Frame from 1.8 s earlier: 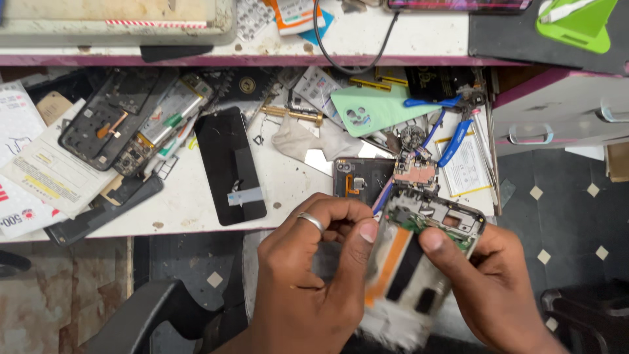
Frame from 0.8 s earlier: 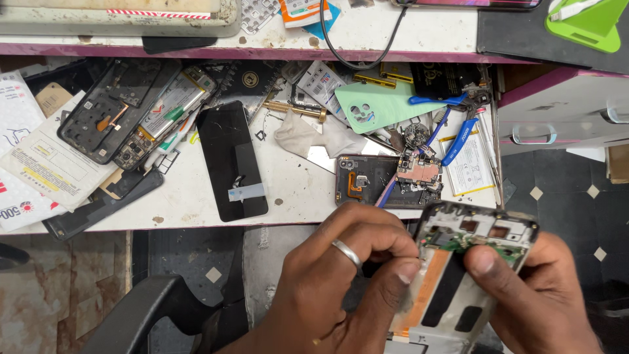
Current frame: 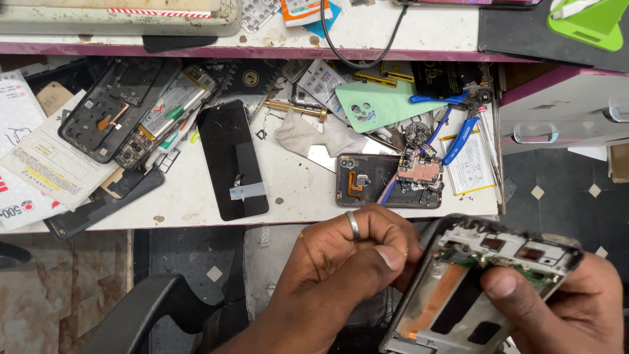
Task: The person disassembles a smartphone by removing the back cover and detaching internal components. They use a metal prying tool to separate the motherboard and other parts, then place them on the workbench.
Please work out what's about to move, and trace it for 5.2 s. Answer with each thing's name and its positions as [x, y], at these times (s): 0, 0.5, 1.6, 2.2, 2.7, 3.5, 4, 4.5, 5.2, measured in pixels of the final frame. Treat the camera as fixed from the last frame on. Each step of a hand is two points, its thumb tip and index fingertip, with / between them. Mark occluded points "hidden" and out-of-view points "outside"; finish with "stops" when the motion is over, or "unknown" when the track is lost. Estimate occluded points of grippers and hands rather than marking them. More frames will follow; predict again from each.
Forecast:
silver phone midframe with orange flex cable: [474, 300] [456, 312] [431, 293] [411, 272] [424, 238] [445, 210] [446, 209] [424, 254] [521, 174]
small green circuit board: [496, 267] [479, 278] [438, 247] [396, 194] [334, 160] [350, 176] [347, 174] [357, 172] [346, 175]
thin black antenna cable: [319, 259] [335, 248] hidden [294, 229] hidden hidden hidden [305, 248] hidden
left hand: [394, 254]/[404, 268] [377, 257]/[377, 278] [404, 266]/[405, 249] [361, 195]/[364, 193] [310, 155]/[307, 159] [333, 162]/[330, 166] [313, 160]/[314, 162] [374, 211]/[379, 207] [323, 166]/[323, 168]
right hand: [492, 275]/[479, 258] [477, 285]/[470, 274] [438, 257]/[423, 252] [435, 231]/[406, 241] [456, 185]/[425, 211] [492, 154]/[448, 170] [490, 157]/[447, 174] [466, 210]/[429, 231] [568, 121]/[541, 121]

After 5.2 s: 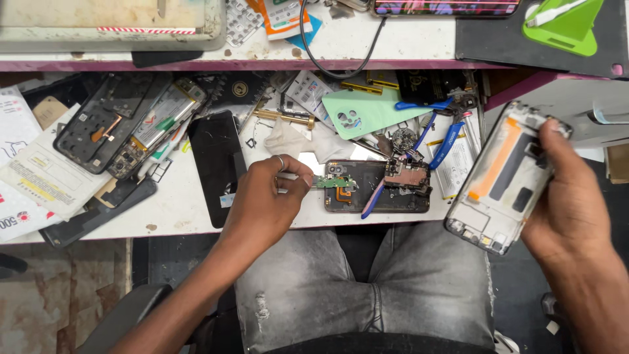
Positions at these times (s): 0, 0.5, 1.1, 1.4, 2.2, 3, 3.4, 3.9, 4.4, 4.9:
silver phone midframe with orange flex cable: [509, 178] [464, 193] [400, 261] [396, 261] [397, 265] [399, 263] [403, 261] [407, 261] [396, 279] [388, 279]
small green circuit board: [334, 183] [339, 180] [396, 201] [395, 206] [395, 211] [406, 204] [414, 201] [417, 200] [405, 215] [389, 214]
thin black antenna cable: hidden hidden hidden [314, 267] [320, 286] hidden hidden hidden [343, 296] hidden
left hand: [312, 174]/[313, 177] [313, 182]/[317, 186] [360, 218]/[365, 212] [362, 229]/[362, 216] [378, 244]/[382, 242] [372, 246]/[373, 236] [383, 262]/[379, 256] [381, 275]/[376, 257] [382, 259]/[383, 258] [379, 258]/[380, 256]
right hand: [552, 124]/[526, 125] [494, 139]/[464, 152] [410, 218]/[389, 230] [406, 220]/[383, 231] [418, 215]/[390, 226] [426, 214]/[399, 214] [432, 207]/[403, 212] [433, 207]/[404, 207] [408, 228]/[401, 196] [400, 233]/[411, 204]

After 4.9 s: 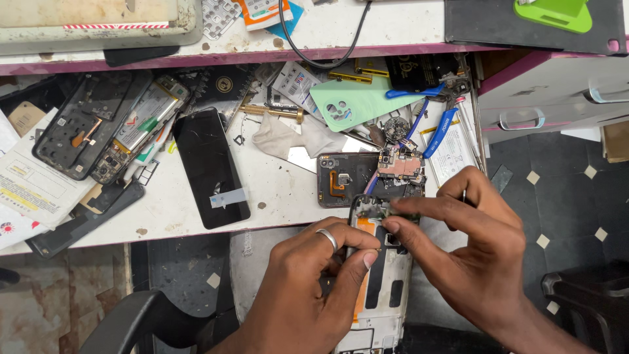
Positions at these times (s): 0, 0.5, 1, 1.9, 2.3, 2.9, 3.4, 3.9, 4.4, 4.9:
silver phone midframe with orange flex cable: [379, 277] [377, 275] [377, 276] [395, 270] [377, 269] [368, 282] [368, 279] [371, 278] [378, 277] [381, 284]
small green circuit board: [378, 209] [383, 212] [380, 209] [399, 232] [389, 231] [376, 234] [380, 228] [385, 224] [399, 220] [416, 236]
thin black antenna cable: hidden hidden hidden hidden [299, 262] [297, 264] [294, 256] [290, 249] [287, 242] [289, 266]
left hand: [370, 256]/[370, 253] [373, 261]/[376, 257] [370, 256]/[372, 252] [366, 269]/[377, 251] [367, 243]/[359, 230] [359, 238]/[339, 241] [365, 237]/[352, 217] [359, 233]/[359, 219] [366, 237]/[364, 219] [376, 252]/[376, 224]
right hand: [391, 229]/[401, 198] [402, 224]/[404, 197] [397, 228]/[392, 192] [421, 235]/[417, 227] [408, 239]/[404, 233] [394, 250]/[389, 245] [399, 231]/[393, 232] [410, 225]/[396, 233] [421, 217]/[404, 223] [395, 249]/[392, 226]

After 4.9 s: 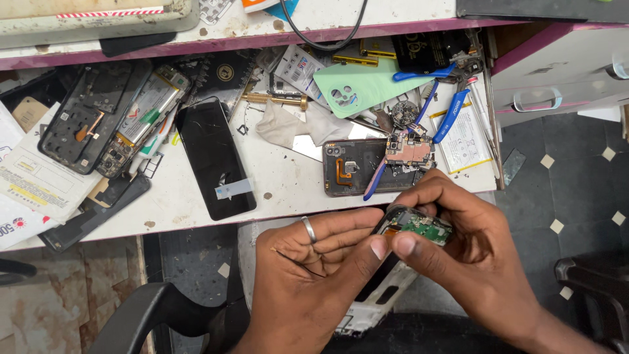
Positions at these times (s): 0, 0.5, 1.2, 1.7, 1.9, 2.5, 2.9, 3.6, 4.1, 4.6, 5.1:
silver phone midframe with orange flex cable: [385, 277] [395, 270] [388, 272] [396, 284] [396, 286] [383, 275] [380, 274] [382, 278] [382, 279] [382, 276] [380, 275]
small green circuit board: [423, 227] [428, 229] [430, 226] [428, 229] [424, 228] [399, 217] stops
metal tweezers: [486, 132] [486, 132] [486, 132] [486, 132] [486, 132] [486, 132] [486, 132] [486, 132] [488, 133] [490, 137] [535, 127]
thin black antenna cable: [290, 260] [315, 275] hidden hidden hidden hidden hidden hidden hidden hidden hidden
left hand: [380, 244]/[380, 215] [383, 249]/[385, 217] [373, 231]/[385, 230] [384, 253]/[387, 245] [381, 254]/[383, 237] [358, 235]/[361, 214] [356, 232]/[354, 220] [358, 236]/[357, 224] [364, 235]/[359, 223] [358, 237]/[354, 223] [356, 231]/[355, 220]
right hand: [400, 241]/[397, 218] [399, 238]/[396, 219] [403, 239]/[402, 223] [399, 243]/[401, 233] [396, 241]/[396, 230] [490, 143]/[490, 134] [517, 122]/[514, 111] [501, 124]/[508, 126] [492, 130]/[501, 127] [505, 169]/[512, 170] [586, 137]/[588, 128]

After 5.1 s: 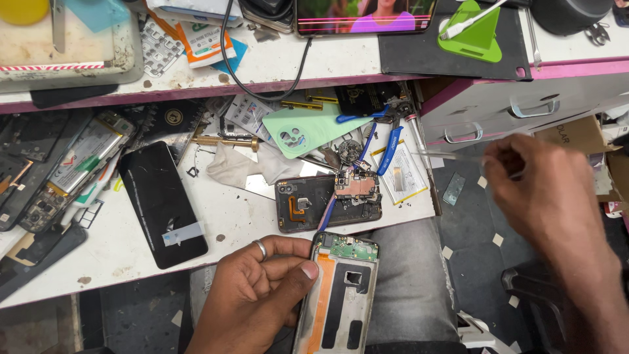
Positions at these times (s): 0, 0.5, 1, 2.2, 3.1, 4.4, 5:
silver phone midframe with orange flex cable: [337, 303] [342, 304] [356, 317] [297, 223] [293, 228] [316, 283] [304, 296]
small green circuit board: [349, 249] [351, 248] [361, 256] [255, 207] [257, 207] [279, 240] [271, 249]
metal tweezers: [454, 156] [453, 152] [430, 258] [344, 291] [351, 283] [342, 287] [310, 304]
thin black antenna cable: hidden hidden hidden [300, 338] [300, 350] outside outside
left hand: [311, 263]/[312, 251] [316, 268]/[317, 250] [322, 291]/[323, 274] [259, 281]/[236, 273] [261, 282]/[235, 272] [229, 295]/[225, 285] [217, 271]/[228, 267]
right hand: [492, 162]/[493, 155] [448, 161]/[445, 148] [471, 254]/[470, 243] [419, 292]/[391, 264] [403, 274]/[363, 270] [401, 282]/[371, 277] [356, 302]/[327, 288]

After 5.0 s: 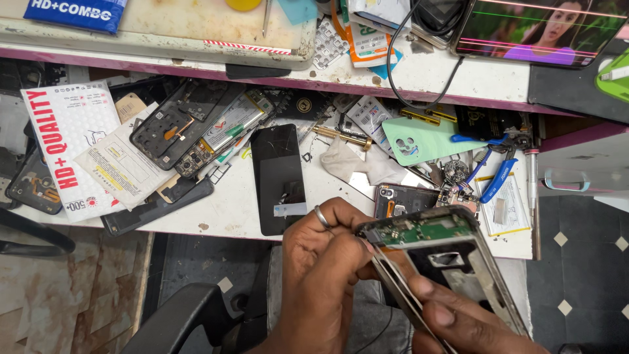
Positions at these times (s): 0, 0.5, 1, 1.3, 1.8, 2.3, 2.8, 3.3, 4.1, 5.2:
silver phone midframe with orange flex cable: [447, 280] [433, 275] [459, 284] [446, 293] [448, 278] [464, 278] [504, 325] [497, 277] [366, 188] [380, 186]
small green circuit board: [418, 232] [413, 211] [449, 231] [443, 244] [440, 205] [453, 207] [409, 309] [418, 330] [355, 284] [364, 286]
metal tweezers: [408, 295] [525, 304] [561, 264] [580, 334] [557, 272] [577, 267] [608, 183] outside [461, 269] [477, 220]
thin black antenna cable: [381, 332] hidden hidden hidden hidden hidden hidden [595, 352] hidden hidden
left hand: [363, 238]/[373, 238] [366, 225]/[364, 227] [390, 249]/[390, 233] [382, 251]/[383, 237] [401, 230]/[401, 218] [423, 259]/[416, 210] [392, 201]/[465, 293] [426, 255]/[472, 244] [298, 175]/[398, 159] [312, 180]/[416, 169]
right hand: [444, 307]/[410, 287] [577, 297]/[568, 261] [554, 261]/[565, 233] [521, 294]/[522, 264] [494, 246]/[500, 234] [505, 241]/[519, 224] [472, 285]/[455, 260] [564, 100]/[565, 92] [530, 281]/[519, 281] [543, 245]/[548, 246]

